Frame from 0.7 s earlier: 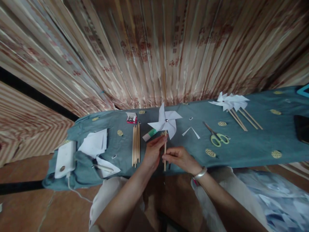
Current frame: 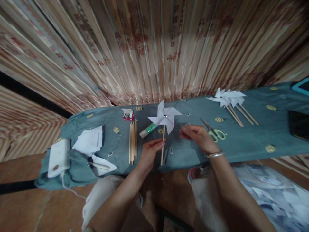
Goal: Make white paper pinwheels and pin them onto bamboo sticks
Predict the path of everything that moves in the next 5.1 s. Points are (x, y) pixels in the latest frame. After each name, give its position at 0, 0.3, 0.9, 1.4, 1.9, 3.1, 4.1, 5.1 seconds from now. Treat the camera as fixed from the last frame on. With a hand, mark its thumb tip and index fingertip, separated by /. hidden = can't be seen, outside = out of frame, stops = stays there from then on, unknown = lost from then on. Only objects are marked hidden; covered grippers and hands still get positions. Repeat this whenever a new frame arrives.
white paper pinwheel on bamboo stick: (165, 121) (175, 124) (171, 120) (170, 119) (169, 119) (170, 120) stops
left hand: (167, 143)/(164, 140) (173, 147)/(171, 144) (171, 142)/(167, 140) (170, 141)/(167, 138) (169, 141)/(167, 138) (170, 142)/(168, 139) stops
right hand: (180, 128)/(179, 135) (191, 118)/(189, 119) (184, 124)/(184, 127) (174, 128)/(175, 133) (178, 127)/(179, 134) (173, 129)/(179, 133) (190, 118)/(190, 128) (178, 127)/(180, 131)

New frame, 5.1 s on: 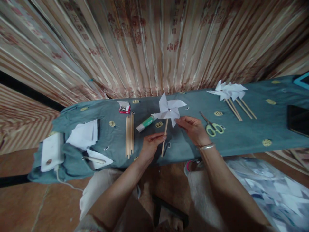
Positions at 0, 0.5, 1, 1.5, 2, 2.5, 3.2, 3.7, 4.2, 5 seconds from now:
white paper pinwheel on bamboo stick: (169, 114) (170, 114) (167, 113) (173, 117) (170, 115) (169, 114) (170, 115) (156, 107) (207, 89) (216, 95)
left hand: (168, 136)/(166, 134) (169, 137)/(167, 134) (167, 136)/(165, 133) (171, 140)/(169, 137) (169, 137)/(167, 135) (169, 137)/(167, 135) (170, 136)/(167, 135) (162, 130)/(160, 127) (163, 132)/(161, 128) (165, 137)/(165, 132)
right hand: (176, 121)/(178, 124) (169, 124)/(173, 129) (187, 114)/(187, 124) (187, 113)/(186, 116) (181, 120)/(181, 121) (175, 124)/(176, 125) (172, 125)/(171, 127) (159, 142)/(161, 144) (205, 123)/(206, 126) (224, 114)/(231, 116)

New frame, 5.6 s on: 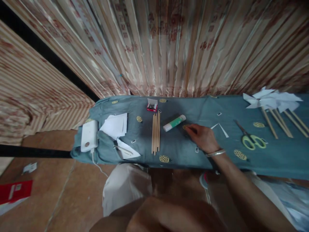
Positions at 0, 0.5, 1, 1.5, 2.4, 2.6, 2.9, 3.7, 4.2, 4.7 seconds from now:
white square paper sheet: (115, 126) (115, 126) (114, 124) (114, 125) (193, 149) (196, 148) (198, 144) (195, 144) stops
right hand: (185, 128)/(185, 130) (189, 128)/(189, 130) (189, 128)/(189, 130) (189, 128)/(188, 130) (209, 133)/(206, 130) (201, 161)/(199, 140) (206, 159)/(197, 156) (205, 152)/(201, 151) (199, 142)/(198, 145) (196, 140)/(195, 143)

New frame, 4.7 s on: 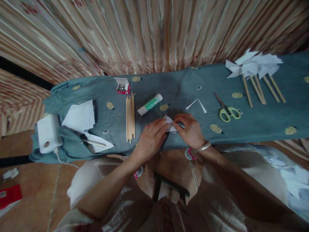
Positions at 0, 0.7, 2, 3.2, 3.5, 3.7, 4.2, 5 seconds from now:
white square paper sheet: (169, 124) (167, 124) (168, 126) (168, 118) (173, 125) (173, 126) (171, 130) (170, 129)
left hand: (165, 135)/(168, 125) (172, 148)/(171, 130) (155, 150)/(156, 135) (162, 126)/(164, 111) (164, 133)/(168, 130) (160, 133)/(164, 131) (164, 140)/(167, 137) (162, 134)/(163, 126)
right hand: (173, 122)/(173, 124) (173, 121)/(173, 124) (188, 128)/(184, 119) (172, 125)/(170, 125) (188, 128)/(177, 127) (187, 134)/(177, 129) (180, 138)/(172, 133) (178, 133)/(179, 136)

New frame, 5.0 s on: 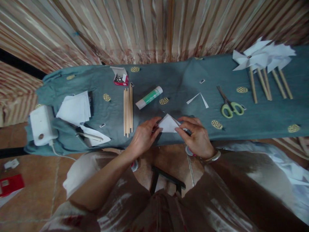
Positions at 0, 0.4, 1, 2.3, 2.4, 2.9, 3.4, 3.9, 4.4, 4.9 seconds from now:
white square paper sheet: (168, 124) (169, 124) (168, 123) (172, 122) (172, 122) (171, 122) (171, 123) (167, 124) (171, 119) (172, 117)
left hand: (161, 129)/(162, 120) (160, 128)/(160, 118) (159, 127)/(160, 117) (168, 134)/(170, 124) (169, 137)/(170, 124) (170, 143)/(170, 126) (166, 145)/(167, 127) (152, 142)/(154, 128) (159, 122)/(160, 120) (170, 119)/(165, 123)
right hand: (177, 128)/(178, 132) (176, 127)/(179, 132) (175, 126)/(179, 131) (175, 123)/(180, 129) (175, 123)/(180, 129) (174, 123)/(180, 129) (175, 126)/(179, 123) (183, 127)/(182, 125) (183, 127)/(182, 128) (217, 109)/(215, 99)

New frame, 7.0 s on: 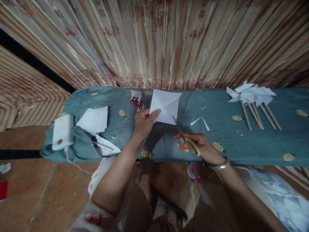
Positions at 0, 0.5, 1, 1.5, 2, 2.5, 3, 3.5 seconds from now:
white square paper sheet: (165, 106) (165, 107) (168, 110) (169, 110) (170, 112) stops
left hand: (162, 110)/(160, 114) (163, 111)/(161, 114) (164, 113)/(163, 115) (165, 113)/(164, 116) (167, 114)/(165, 118) stops

